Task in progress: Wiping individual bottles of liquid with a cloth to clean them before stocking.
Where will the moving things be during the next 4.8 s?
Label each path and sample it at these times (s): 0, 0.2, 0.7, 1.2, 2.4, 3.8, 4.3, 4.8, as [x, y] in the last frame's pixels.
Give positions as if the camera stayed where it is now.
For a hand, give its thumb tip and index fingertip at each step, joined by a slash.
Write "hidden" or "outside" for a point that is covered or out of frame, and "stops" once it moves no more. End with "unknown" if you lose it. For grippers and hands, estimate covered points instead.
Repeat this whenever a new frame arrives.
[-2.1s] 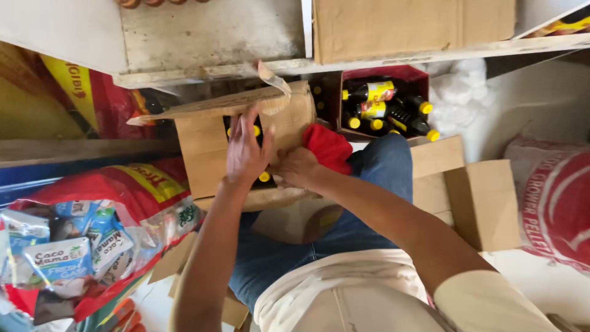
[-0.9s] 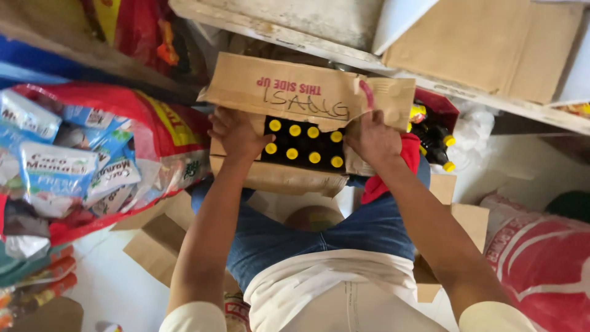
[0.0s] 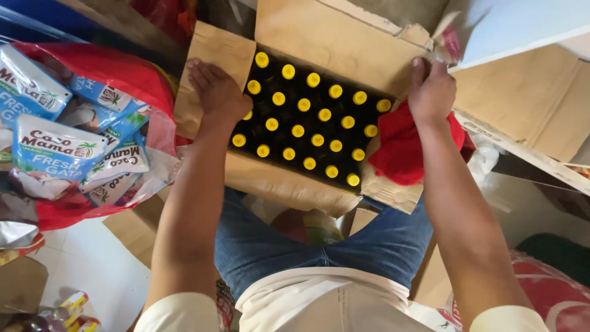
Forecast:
cardboard box of bottles: [309, 120] [309, 117] [311, 136] [277, 145] [285, 156] [323, 200] stops
red cloth: [410, 148] [410, 148] [410, 148] [356, 108] [382, 146] [423, 219] [347, 285] outside
dark sauce bottle with yellow cap: [239, 142] [239, 142] [239, 142] [239, 142] [239, 142] [258, 229] [266, 310] outside
left hand: [244, 95]/[206, 63] [247, 94]/[210, 61] [241, 120]/[241, 109] [236, 165]/[238, 143] [248, 136]/[238, 125] [261, 202]/[249, 191] [253, 221]/[261, 203] [222, 259]/[256, 235]
right hand: [417, 58]/[429, 65] [422, 77]/[429, 70] [420, 103]/[429, 91] [314, 60]/[311, 32] [369, 139]/[382, 110] [410, 214]/[429, 199] [352, 264]/[372, 229] [313, 324]/[326, 288]

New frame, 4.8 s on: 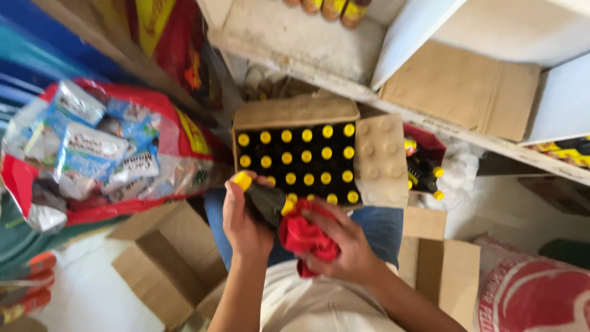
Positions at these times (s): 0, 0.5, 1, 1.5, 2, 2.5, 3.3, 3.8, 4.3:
red cloth: [309, 235] [307, 231] [309, 231] [329, 234] [362, 220] [381, 215] [395, 211] [391, 211] [375, 207]
dark sauce bottle with yellow cap: [265, 200] [277, 204] [293, 210] [314, 208] [342, 211] [358, 214] [370, 214] [365, 219] [342, 192]
left hand: [229, 185]/[253, 175] [246, 187]/[265, 179] [273, 199]/[291, 194] [293, 199]/[308, 192] [344, 235]/[319, 178] [340, 248]/[326, 205] [354, 252]/[337, 212] [341, 240]/[356, 230] [339, 206]/[337, 181]
right hand: [303, 254]/[307, 210] [303, 257]/[308, 209] [298, 253]/[315, 193] [305, 251]/[326, 192] [350, 211]/[347, 190] [399, 203]/[388, 185] [411, 196]/[398, 174] [407, 198]/[388, 174] [349, 216]/[374, 169]

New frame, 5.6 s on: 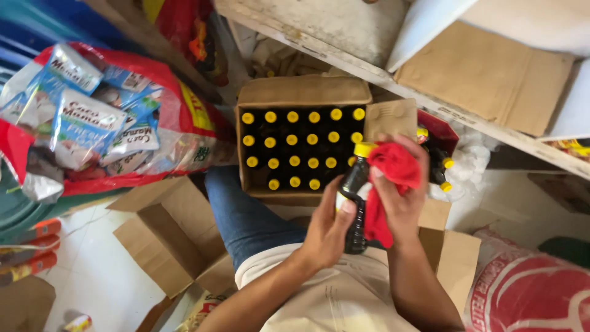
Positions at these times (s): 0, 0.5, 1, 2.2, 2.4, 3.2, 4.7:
red cloth: [389, 184] [338, 212] [341, 207] [346, 178] [344, 165] [336, 160] [371, 142]
dark sauce bottle with yellow cap: [355, 196] [317, 173] [316, 174] [282, 176] [315, 187] [332, 192] [343, 204]
left hand: [351, 201]/[348, 175] [309, 191]/[305, 161] [298, 190]/[308, 164] [290, 202]/[281, 143] [349, 196]/[314, 162] [349, 200]/[320, 171] [343, 217]/[345, 176]
right hand: [376, 170]/[395, 144] [323, 210]/[341, 171] [323, 221]/[352, 174] [366, 182]/[342, 164] [352, 179]/[327, 168] [338, 177]/[327, 173] [371, 166]/[376, 134]

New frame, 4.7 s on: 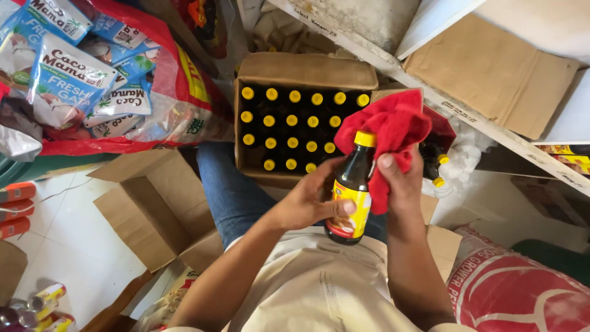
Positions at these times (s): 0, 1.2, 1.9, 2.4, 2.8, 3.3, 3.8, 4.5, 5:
red cloth: [389, 131] [340, 182] [335, 188] [320, 207] [343, 177] [354, 182] [346, 187] [318, 207] [354, 182]
dark sauce bottle with yellow cap: [351, 192] [335, 159] [336, 166] [322, 158] [325, 158] [317, 171] [315, 164] [303, 152] [318, 162]
left hand: [352, 205]/[356, 165] [310, 147]/[341, 147] [315, 155]/[336, 155] [293, 133]/[332, 150] [308, 140]/[335, 139] [324, 151]/[327, 141] [320, 148]/[327, 147] [304, 136]/[310, 137] [298, 147]/[306, 135]
right hand: [387, 155]/[394, 124] [318, 203]/[330, 181] [324, 201]/[340, 191] [307, 232]/[320, 210] [336, 189]/[355, 157] [345, 189]/[357, 157] [325, 195]/[340, 172] [308, 221]/[317, 201] [368, 166]/[344, 152]

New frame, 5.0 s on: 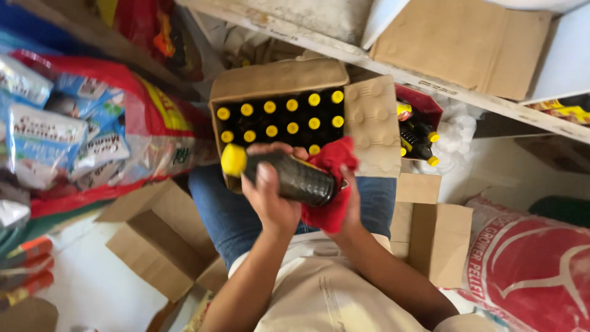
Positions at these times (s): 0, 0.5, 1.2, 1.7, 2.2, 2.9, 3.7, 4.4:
red cloth: [334, 184] [328, 187] [330, 180] [326, 187] [323, 179] [318, 169] [340, 179] [338, 170]
dark sauce bottle with yellow cap: [286, 176] [307, 186] [320, 213] [329, 222] [335, 228] [333, 216] [313, 190] [317, 202]
left hand: [260, 166]/[270, 151] [331, 192]/[304, 165] [343, 223]/[320, 186] [349, 231]/[326, 196] [360, 235]/[335, 202] [352, 217]/[335, 189] [301, 196]/[302, 148] [330, 218]/[308, 168]
right hand: [344, 167]/[319, 156] [331, 168]/[311, 165] [331, 170]/[322, 167] [317, 175]/[313, 174] [319, 175]/[315, 172] [317, 173]/[315, 176] [322, 173]/[328, 164] [334, 159]/[332, 146]

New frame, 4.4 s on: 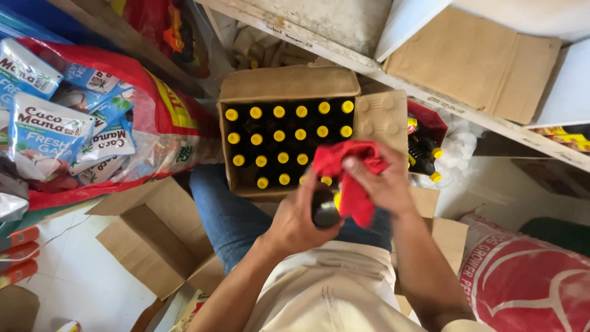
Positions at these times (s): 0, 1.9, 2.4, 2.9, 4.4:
red cloth: [350, 175] hidden hidden hidden [364, 189]
dark sauce bottle with yellow cap: [326, 207] hidden hidden hidden outside
dark sauce bottle with yellow cap: [263, 183] [248, 163] [256, 174] [240, 172] [350, 178]
left hand: [338, 223]/[320, 172] [254, 164]/[248, 152] [262, 179]/[253, 166] [249, 171]/[239, 162] [313, 195]/[297, 164]

